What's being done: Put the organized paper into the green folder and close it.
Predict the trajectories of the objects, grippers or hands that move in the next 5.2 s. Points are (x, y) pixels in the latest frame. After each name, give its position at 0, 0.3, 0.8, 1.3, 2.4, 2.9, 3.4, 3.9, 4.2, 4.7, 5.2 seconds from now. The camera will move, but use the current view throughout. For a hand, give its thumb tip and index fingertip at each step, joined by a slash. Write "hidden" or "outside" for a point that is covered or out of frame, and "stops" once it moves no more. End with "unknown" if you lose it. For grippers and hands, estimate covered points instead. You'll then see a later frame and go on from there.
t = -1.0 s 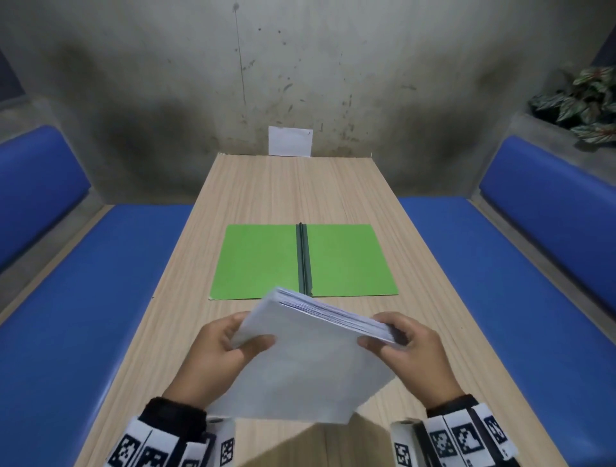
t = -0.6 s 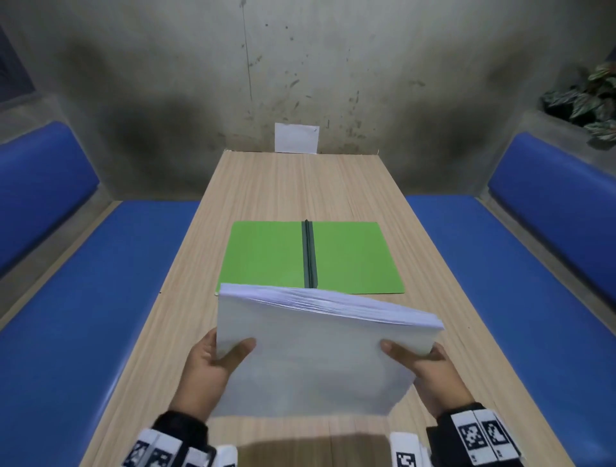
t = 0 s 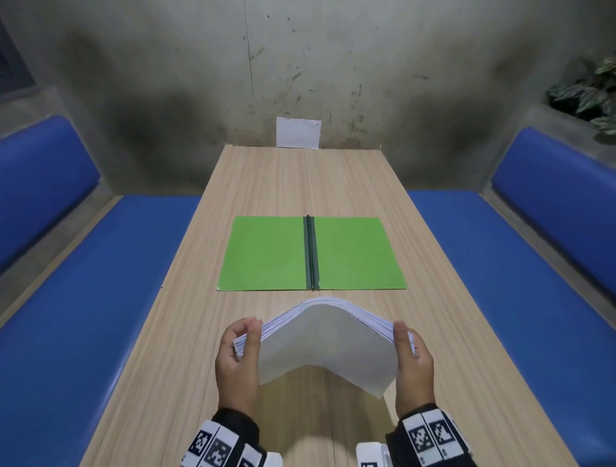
stack of white paper: (325, 339) (321, 335) (322, 350) (338, 359) (329, 336) (340, 339) (351, 343) (361, 346) (363, 363) stops
green folder: (311, 253) (311, 253) (311, 253) (311, 253) (311, 253) (308, 291) (305, 328) (303, 364) stops
left hand: (259, 318)/(260, 319) (262, 313)/(259, 321) (259, 349)/(254, 344) (298, 360)/(273, 297) (304, 367)/(301, 348) unknown
right hand: (398, 319)/(381, 328) (366, 333)/(381, 328) (377, 357)/(382, 339) (386, 331)/(368, 326) (350, 380)/(353, 366) unknown

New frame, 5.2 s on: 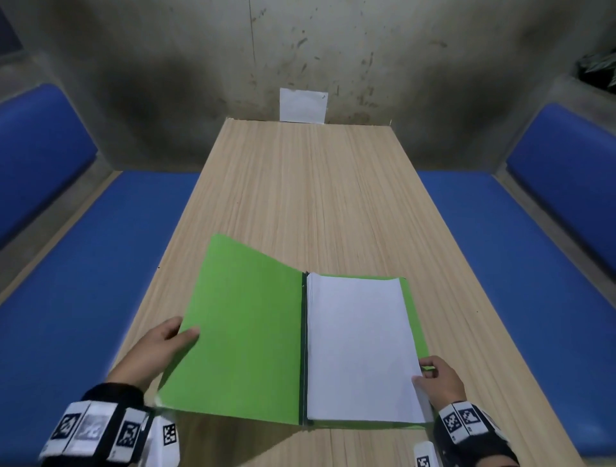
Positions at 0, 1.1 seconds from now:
green folder: (301, 347) (369, 347)
left hand: (206, 323)/(192, 315) (341, 395)/(344, 356)
right hand: (416, 381)/(415, 368) (425, 376)/(443, 378)

